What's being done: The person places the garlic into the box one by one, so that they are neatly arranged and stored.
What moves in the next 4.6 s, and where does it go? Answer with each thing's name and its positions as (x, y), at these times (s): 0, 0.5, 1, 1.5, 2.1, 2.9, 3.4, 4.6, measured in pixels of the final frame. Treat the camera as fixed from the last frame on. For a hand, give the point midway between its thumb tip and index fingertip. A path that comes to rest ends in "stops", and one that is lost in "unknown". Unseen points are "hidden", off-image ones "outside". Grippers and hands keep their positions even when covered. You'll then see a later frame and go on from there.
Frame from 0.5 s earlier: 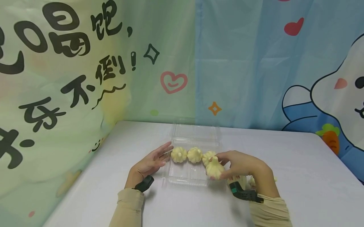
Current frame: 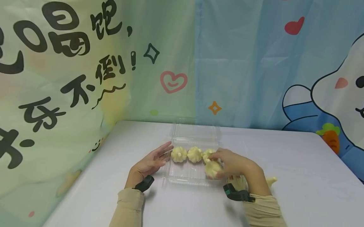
right hand: (214, 166) (214, 167) (217, 165) (223, 158) (214, 160) (214, 165) (223, 163) (228, 161)

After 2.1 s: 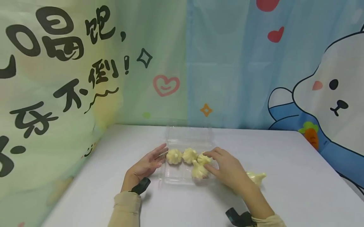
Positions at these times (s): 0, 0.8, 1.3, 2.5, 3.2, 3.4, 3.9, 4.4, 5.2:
garlic bulb: (199, 172) (204, 171) (208, 170) stops
garlic bulb: (255, 180) (255, 180) (255, 180) (255, 180) (255, 180) (261, 170) (252, 161) (248, 153) (208, 153)
right hand: (208, 159) (208, 164) (216, 162) (221, 160) (254, 171) (251, 172) (246, 166) (244, 156) (202, 158)

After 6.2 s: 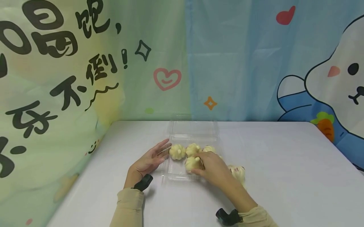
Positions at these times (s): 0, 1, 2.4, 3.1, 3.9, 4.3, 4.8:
garlic bulb with purple streaks: (238, 173) (238, 173) (238, 173) (238, 173) (238, 164) (238, 159) (236, 159)
right hand: (197, 162) (199, 162) (201, 155) (240, 161) (237, 158) (244, 160) (247, 165)

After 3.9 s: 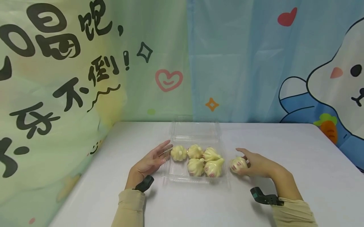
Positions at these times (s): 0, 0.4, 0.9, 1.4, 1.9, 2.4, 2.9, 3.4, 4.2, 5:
garlic bulb with purple streaks: (239, 165) (239, 161) (238, 160) (245, 157) (240, 156) (235, 157) (235, 156) (234, 158) (235, 154) (236, 155)
right hand: (238, 159) (245, 162) (248, 166) (251, 154) (245, 157) (239, 152) (235, 156) (234, 156) (237, 152) (236, 153)

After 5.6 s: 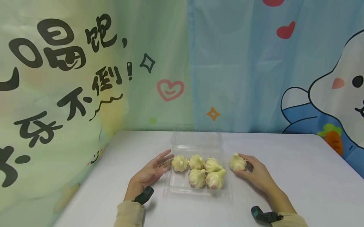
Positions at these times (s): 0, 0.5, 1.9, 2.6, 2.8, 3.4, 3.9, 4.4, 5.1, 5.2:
garlic bulb with purple streaks: (238, 163) (238, 155) (180, 173) (178, 174) (178, 174) (179, 175) (179, 175) (179, 175) (176, 178) (176, 178)
right hand: (239, 160) (241, 153) (184, 172) (183, 173) (183, 173) (185, 174) (186, 173) (184, 174) (206, 148) (215, 142)

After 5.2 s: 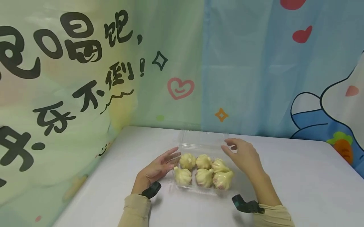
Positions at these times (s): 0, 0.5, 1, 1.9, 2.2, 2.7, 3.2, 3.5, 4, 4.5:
right hand: (224, 143) (179, 165) (184, 164) (193, 167) (194, 167) (205, 152) (237, 143) (231, 144) (231, 141) (232, 148)

